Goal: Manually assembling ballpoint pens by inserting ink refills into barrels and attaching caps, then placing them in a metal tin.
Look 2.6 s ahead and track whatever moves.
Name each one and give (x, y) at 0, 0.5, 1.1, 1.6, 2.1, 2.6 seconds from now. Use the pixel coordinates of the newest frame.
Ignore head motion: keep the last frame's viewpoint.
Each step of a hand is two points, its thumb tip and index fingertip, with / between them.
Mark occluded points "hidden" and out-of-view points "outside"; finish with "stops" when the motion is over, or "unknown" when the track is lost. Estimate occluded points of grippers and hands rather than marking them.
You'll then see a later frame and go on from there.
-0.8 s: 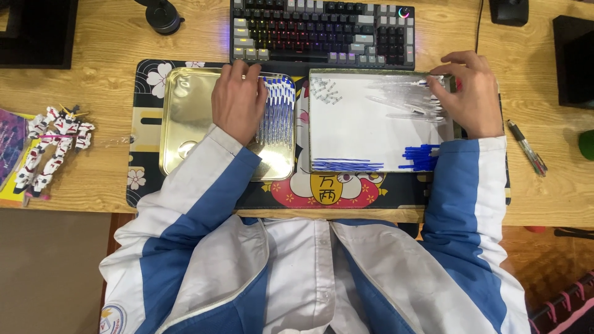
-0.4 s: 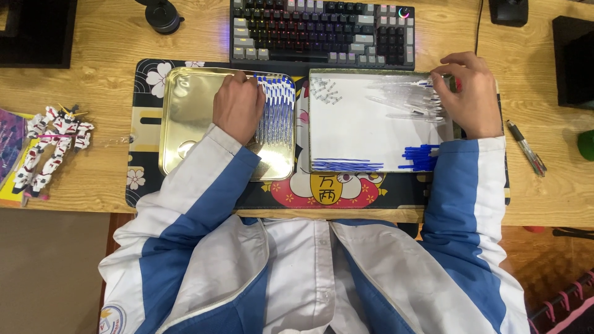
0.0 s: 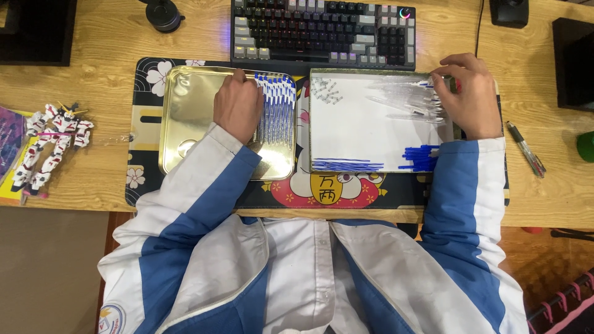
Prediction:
blue and white ballpoint pen: hidden hidden (263, 67) (324, 104) (333, 107) (329, 101)
left hand: (254, 88)/(249, 99) (243, 96)/(247, 101) (260, 70)/(258, 70) (313, 116)/(331, 93) (314, 120)/(340, 95) (309, 125)/(330, 90)
right hand: (435, 75)/(435, 73) (435, 74)/(434, 74) (414, 79)/(407, 79) (317, 146)/(309, 142) (316, 149)/(309, 145) (318, 146)/(317, 143)

